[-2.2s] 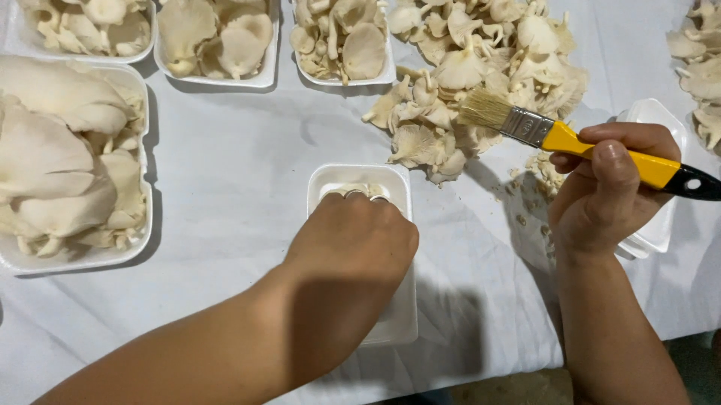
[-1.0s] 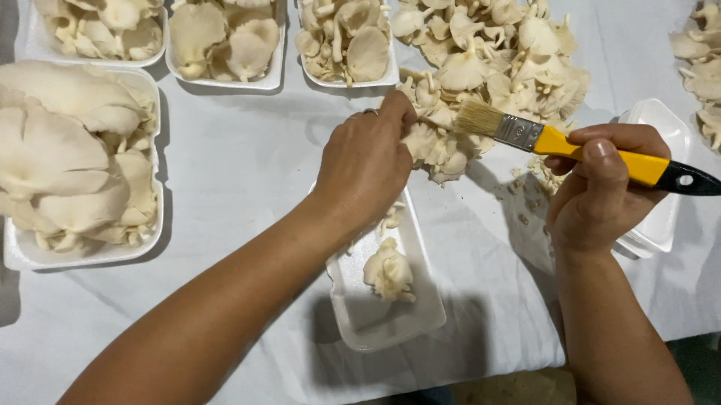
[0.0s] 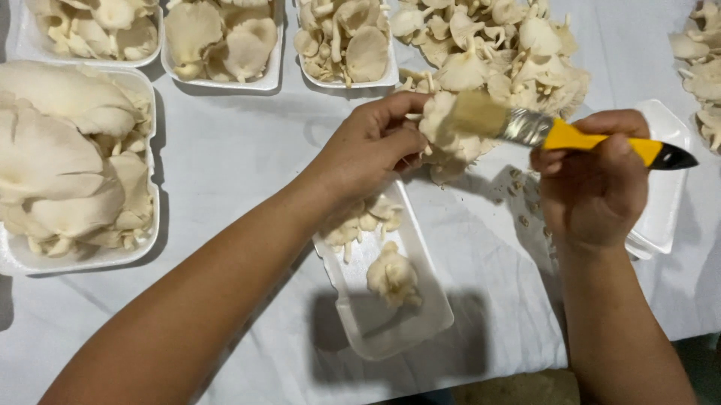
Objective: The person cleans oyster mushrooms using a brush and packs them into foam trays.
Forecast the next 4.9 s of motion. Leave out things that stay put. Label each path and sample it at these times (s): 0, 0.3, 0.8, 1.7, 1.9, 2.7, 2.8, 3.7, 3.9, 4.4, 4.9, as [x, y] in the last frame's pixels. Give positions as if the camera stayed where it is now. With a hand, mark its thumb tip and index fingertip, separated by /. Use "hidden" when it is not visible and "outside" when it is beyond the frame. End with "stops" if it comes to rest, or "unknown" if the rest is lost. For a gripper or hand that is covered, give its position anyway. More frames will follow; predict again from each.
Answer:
yellow-handled brush: [569, 135] [576, 127] [557, 150] [576, 127] [574, 128] [574, 128] [575, 128] [576, 130] [551, 140] [561, 129] [549, 133]
cream oyster mushroom: [442, 121] [439, 125] [434, 121] [382, 221] stops
small oyster mushroom: [385, 111] [385, 111] [385, 111] [385, 111] [385, 111] [385, 111] [385, 111] [378, 123] [394, 111] [405, 119] [407, 115]
left hand: [425, 139]/[445, 111] [426, 135]/[452, 116] [433, 139]/[421, 145] [312, 185]/[330, 179] [317, 186]/[359, 178] [278, 205]/[317, 220] [304, 205]/[312, 224] [351, 116]/[366, 120] [373, 114]/[396, 107] [382, 129]/[416, 118] [381, 131]/[405, 140]
right hand: [612, 138]/[583, 134] [610, 126]/[594, 125] [591, 145]/[565, 141] [611, 120]/[593, 127] [605, 121]/[588, 127] [608, 120]/[590, 126] [609, 120]/[592, 126] [609, 122]/[590, 127] [584, 142]/[559, 137] [592, 129]/[571, 125] [580, 133]/[564, 126]

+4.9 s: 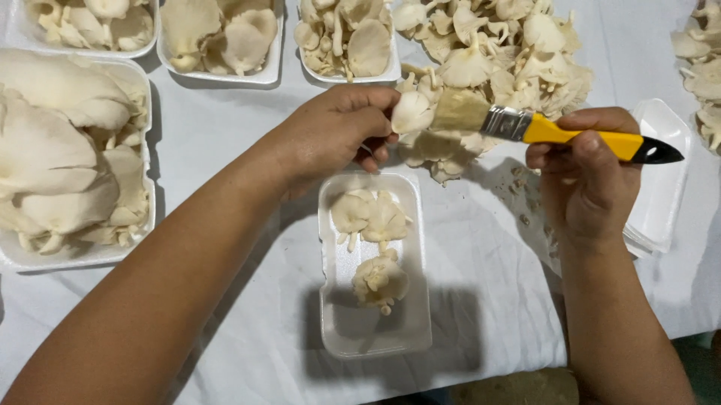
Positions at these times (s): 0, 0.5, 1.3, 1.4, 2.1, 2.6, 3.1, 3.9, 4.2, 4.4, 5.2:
yellow-handled brush: [554, 132] [532, 140] [539, 130] [539, 127] [527, 160] [562, 134] [564, 124] [596, 112] [587, 114] [580, 120] [494, 146]
small oyster mushroom: [411, 113] [412, 132] [420, 135] [431, 132] [422, 121] [411, 120] [403, 177] [381, 255] stops
small oyster mushroom: hidden hidden hidden hidden hidden hidden hidden hidden [421, 99] [402, 121] [394, 132]
left hand: [384, 128]/[408, 138] [392, 137]/[419, 155] [399, 137]/[423, 153] [418, 140]/[419, 158] [411, 141]/[433, 127] [408, 138]/[428, 122] [386, 200]/[426, 175] [395, 135]/[389, 112] [413, 95]/[405, 107] [394, 124]/[385, 129] [393, 149]/[408, 128]
right hand: [586, 132]/[569, 125] [565, 134]/[546, 130] [570, 127]/[554, 124] [570, 128]/[553, 122] [564, 163]/[539, 147] [600, 136]/[578, 132] [594, 121]/[580, 122] [628, 113]/[617, 117] [623, 115]/[611, 119] [616, 121]/[602, 122] [528, 149]/[512, 135]

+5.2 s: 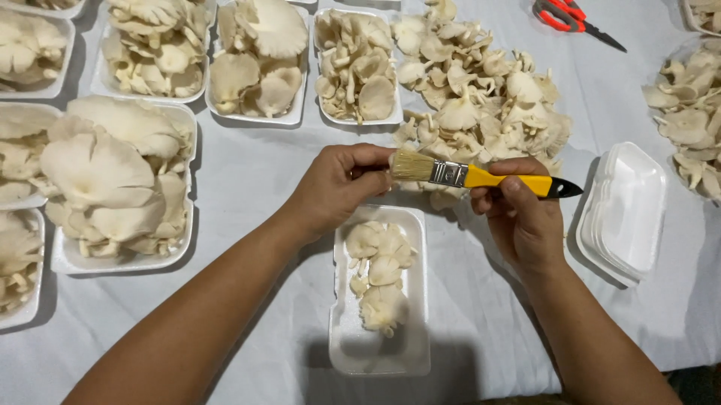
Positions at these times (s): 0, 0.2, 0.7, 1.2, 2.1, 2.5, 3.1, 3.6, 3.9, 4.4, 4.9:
yellow-handled brush: [482, 178] [490, 170] [481, 186] [478, 187] [492, 176] [475, 188] [510, 164] [523, 157] [536, 154] [541, 152] [513, 162]
small oyster mushroom: [395, 164] [397, 166] [410, 167] [406, 162] [393, 162] [406, 168] [393, 165] [371, 266] stops
small oyster mushroom: hidden hidden hidden hidden hidden hidden hidden [397, 155] [397, 155] [412, 146] [374, 164]
left hand: [394, 178]/[408, 161] [391, 180]/[405, 161] [390, 183]/[410, 159] [387, 185]/[411, 160] [384, 182]/[402, 173] [390, 186]/[413, 163] [389, 178]/[393, 175] [346, 258]/[365, 261] [361, 212]/[361, 229] [404, 150]/[408, 156] [368, 164]/[378, 146]
right hand: [510, 181]/[497, 169] [517, 174]/[506, 166] [508, 187]/[496, 177] [509, 188]/[497, 178] [518, 181]/[510, 170] [500, 189]/[487, 179] [534, 165]/[527, 161] [546, 156]/[540, 155] [559, 154]/[554, 153] [566, 150]/[561, 152] [534, 165]/[541, 162]

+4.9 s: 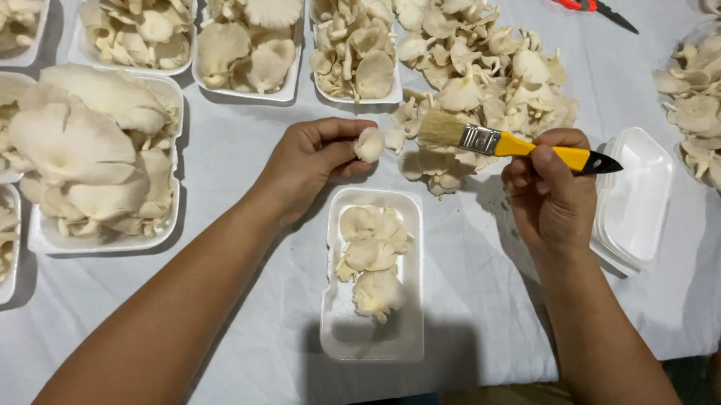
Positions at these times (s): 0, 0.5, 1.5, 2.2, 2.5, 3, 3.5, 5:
yellow-handled brush: [516, 145] [460, 163] [467, 159] [473, 151] [463, 164] [473, 161] [471, 161] [460, 174]
left hand: [363, 144]/[375, 126] [368, 151]/[384, 129] [368, 152]/[387, 137] [365, 146]/[376, 133] [362, 143]/[368, 137] [365, 135]/[369, 138] [371, 145]/[369, 142] [361, 146]/[372, 126]
right hand: [538, 147]/[545, 145] [505, 160]/[491, 153] [514, 164]/[500, 154] [517, 159]/[502, 150] [507, 166]/[493, 157] [518, 161]/[501, 154] [517, 163]/[500, 154] [500, 170]/[490, 165]

